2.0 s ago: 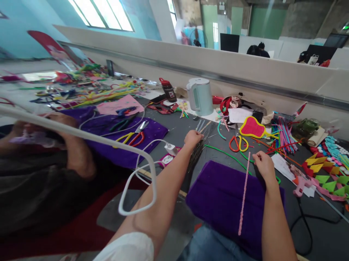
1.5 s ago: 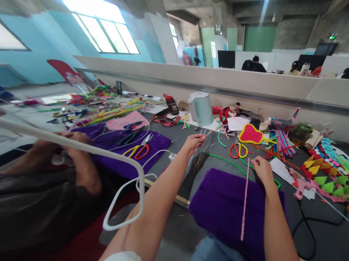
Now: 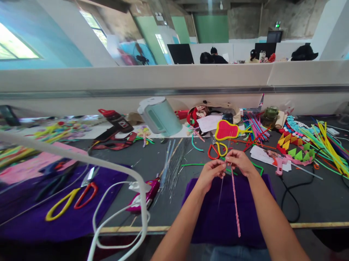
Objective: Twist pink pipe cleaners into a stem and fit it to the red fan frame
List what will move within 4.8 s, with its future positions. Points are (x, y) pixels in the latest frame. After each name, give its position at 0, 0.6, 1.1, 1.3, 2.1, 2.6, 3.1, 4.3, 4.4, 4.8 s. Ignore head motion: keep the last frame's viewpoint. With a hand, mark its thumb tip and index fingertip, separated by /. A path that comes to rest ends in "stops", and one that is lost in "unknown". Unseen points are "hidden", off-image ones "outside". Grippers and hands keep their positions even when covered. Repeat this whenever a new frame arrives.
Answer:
thin silver wire: (222, 181) (227, 175) (241, 171) (245, 171) (235, 174) (237, 176) (231, 184) (220, 189) (219, 189) (224, 178)
left hand: (227, 166)/(225, 166) (229, 174)/(229, 172) (235, 167)/(230, 172) (234, 164)/(232, 169) (231, 160)/(231, 160) (227, 156)/(229, 156) (224, 155)/(227, 155) (218, 154)/(219, 152) stops
right hand: (226, 159)/(227, 159) (233, 153)/(236, 152) (244, 148)/(246, 147) (243, 148)/(245, 147) (230, 157)/(232, 158) (230, 156)/(230, 154) (224, 162)/(227, 162) (228, 154)/(229, 152) (228, 154)/(229, 151) (218, 161)/(219, 159)

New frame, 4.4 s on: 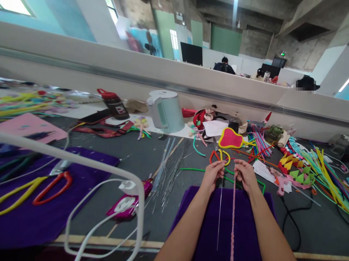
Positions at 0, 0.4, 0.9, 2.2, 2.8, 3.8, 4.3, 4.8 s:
thin silver wire: (221, 202) (228, 190) (224, 168) (222, 165) (223, 162) (210, 154) (211, 155) (209, 152)
left hand: (226, 163)/(226, 162) (226, 163)/(225, 161) (223, 162)/(222, 160) (214, 157)/(209, 152) (219, 158)/(214, 156) (220, 163)/(218, 160) (220, 163)/(218, 161) (215, 160)/(214, 159)
right hand: (236, 165)/(236, 161) (225, 171)/(224, 169) (225, 171)/(224, 170) (231, 169)/(226, 169) (230, 169)/(228, 166) (243, 136)/(243, 139) (240, 136)/(241, 137) unknown

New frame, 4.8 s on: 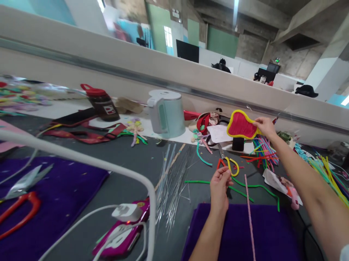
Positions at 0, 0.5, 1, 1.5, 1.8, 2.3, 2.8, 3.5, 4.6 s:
thin silver wire: (222, 161) (222, 157) (241, 182) (265, 213) (278, 193) (259, 180) (256, 182) (260, 182) (260, 184)
red fan with yellow rim and handle: (239, 145) (242, 139) (243, 190) (238, 186) (248, 204) (251, 212) (252, 211) (252, 212) (251, 215)
left hand: (231, 171)/(228, 169) (213, 165)/(220, 160) (235, 173)/(232, 168) (232, 173)/(230, 169) (243, 180)/(242, 173) (249, 187)/(248, 180) (248, 188)/(251, 182) (250, 187)/(251, 185) (253, 183)/(253, 187)

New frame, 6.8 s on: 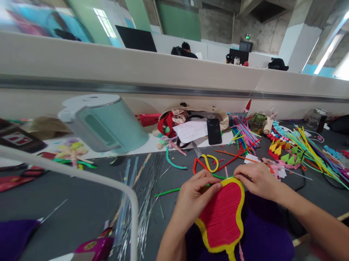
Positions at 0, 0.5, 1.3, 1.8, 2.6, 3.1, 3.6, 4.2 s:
left hand: (221, 185)/(223, 186) (221, 187)/(223, 181) (221, 188)/(222, 189) (221, 187)/(221, 192) (218, 186)/(218, 191) (218, 187)/(218, 192) (219, 186)/(219, 190) (220, 184)/(216, 190)

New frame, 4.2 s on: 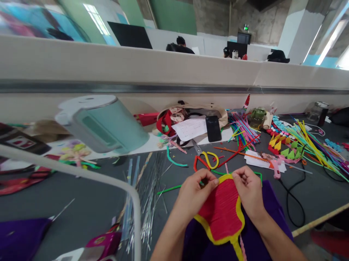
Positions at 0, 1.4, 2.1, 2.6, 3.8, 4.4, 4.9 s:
twisted pink pipe cleaner stem: (242, 246) (242, 246) (242, 246) (237, 180) (240, 185) stops
left hand: (219, 181)/(215, 186) (218, 189)/(214, 194) (214, 187)/(209, 191) (212, 186)/(207, 187) stops
right hand: (234, 174)/(233, 178) (243, 187)/(238, 190) (244, 195)/(240, 192) (246, 200)/(239, 193) (248, 200)/(241, 197) (248, 201)/(239, 199) (246, 202)/(235, 201)

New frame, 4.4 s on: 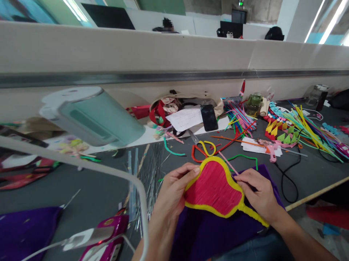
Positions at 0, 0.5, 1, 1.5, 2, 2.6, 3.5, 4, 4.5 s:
left hand: (203, 171)/(200, 171) (203, 170)/(201, 171) (202, 172)/(199, 171) (202, 171)/(198, 170) (202, 170)/(198, 168) (201, 170)/(198, 168) (203, 168)/(199, 167) (201, 170)/(197, 168) (200, 169)/(195, 166)
right hand: (241, 183)/(232, 182) (239, 184)/(229, 184) (241, 183)/(231, 183) (241, 183)/(232, 182) (238, 187)/(233, 183) (244, 181)/(235, 180) (247, 183)/(234, 182) (246, 183)/(239, 183) (247, 183)/(241, 184)

